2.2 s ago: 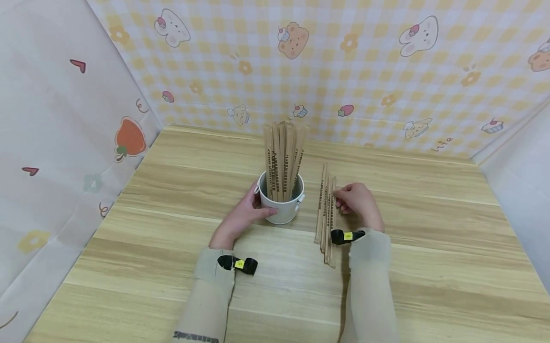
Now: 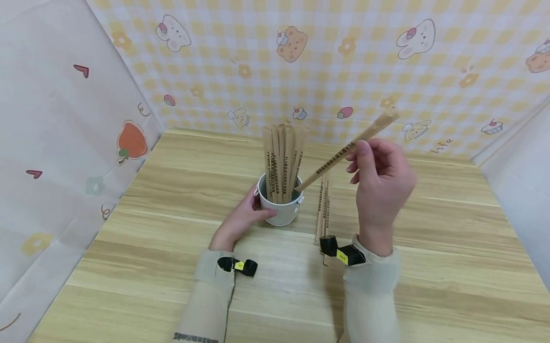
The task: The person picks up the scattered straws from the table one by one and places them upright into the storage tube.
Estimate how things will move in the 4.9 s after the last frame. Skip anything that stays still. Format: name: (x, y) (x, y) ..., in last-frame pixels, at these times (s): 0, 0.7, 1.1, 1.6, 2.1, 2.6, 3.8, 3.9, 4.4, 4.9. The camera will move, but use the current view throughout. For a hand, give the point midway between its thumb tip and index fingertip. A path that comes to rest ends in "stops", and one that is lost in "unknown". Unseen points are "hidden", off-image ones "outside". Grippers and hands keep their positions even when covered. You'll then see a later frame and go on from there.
straw in brown paper wrapper: (346, 151) (319, 160) (303, 169) (299, 169) stops
right hand: (358, 144) (329, 147) (308, 156) (301, 161) (301, 164) (315, 159) (328, 190) (328, 191) (328, 192) (332, 187)

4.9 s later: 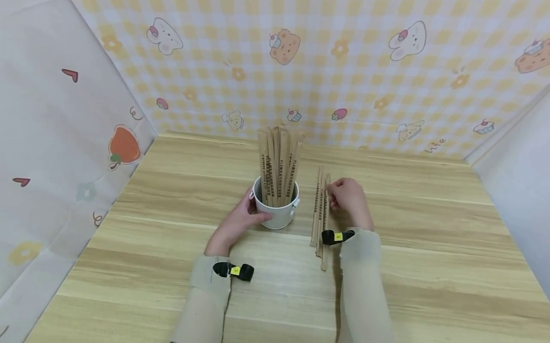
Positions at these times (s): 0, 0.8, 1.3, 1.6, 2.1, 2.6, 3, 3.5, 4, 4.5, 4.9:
straw in brown paper wrapper: (326, 221) (336, 188) (355, 162) (355, 157) (346, 157) (306, 169) (297, 173) (294, 172) stops
right hand: (327, 189) (350, 153) (380, 148) (383, 147) (367, 145) (316, 151) (302, 160) (297, 164) (308, 160) (321, 159) (327, 168)

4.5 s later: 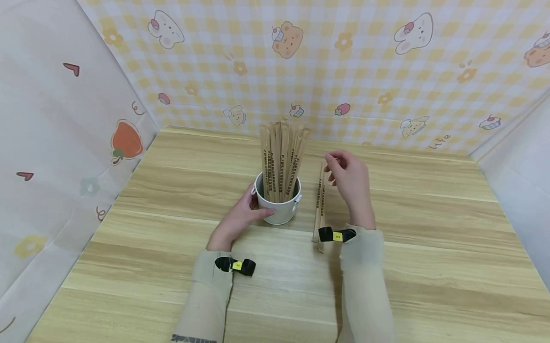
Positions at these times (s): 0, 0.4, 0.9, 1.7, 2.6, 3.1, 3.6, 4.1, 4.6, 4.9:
straw in brown paper wrapper: (322, 209) (322, 209) (322, 209) (320, 208) (324, 204) (324, 207) (335, 184) (366, 147) (364, 142) (348, 143)
right hand: (324, 155) (330, 164) (326, 177) (319, 189) (324, 185) (325, 186) (339, 158) (378, 138) (375, 138) (357, 140)

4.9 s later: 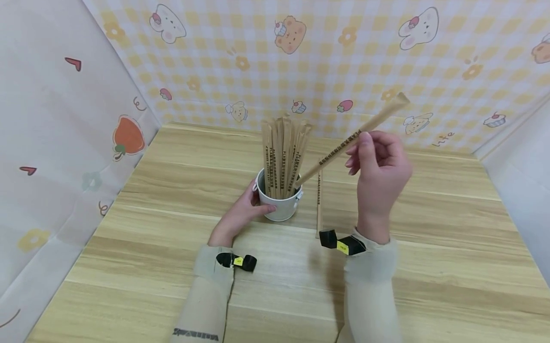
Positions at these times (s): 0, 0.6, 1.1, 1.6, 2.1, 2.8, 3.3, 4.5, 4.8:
straw in brown paper wrapper: (351, 140) (314, 151) (298, 161) (294, 162) (294, 162) (299, 161) stops
right hand: (360, 137) (319, 145) (300, 155) (296, 161) (298, 161) (314, 160) (320, 176) (318, 184) (321, 176)

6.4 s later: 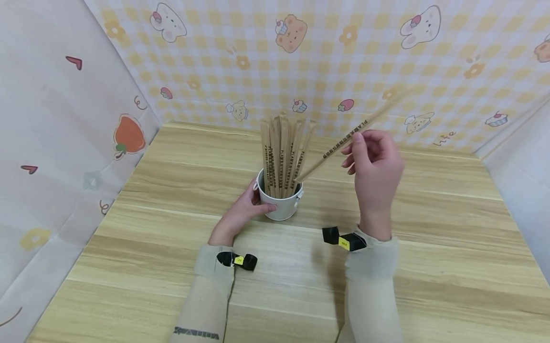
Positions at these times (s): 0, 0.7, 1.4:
straw in brown paper wrapper: (351, 136) (306, 158) (300, 157)
right hand: (353, 135) (310, 149) (300, 167)

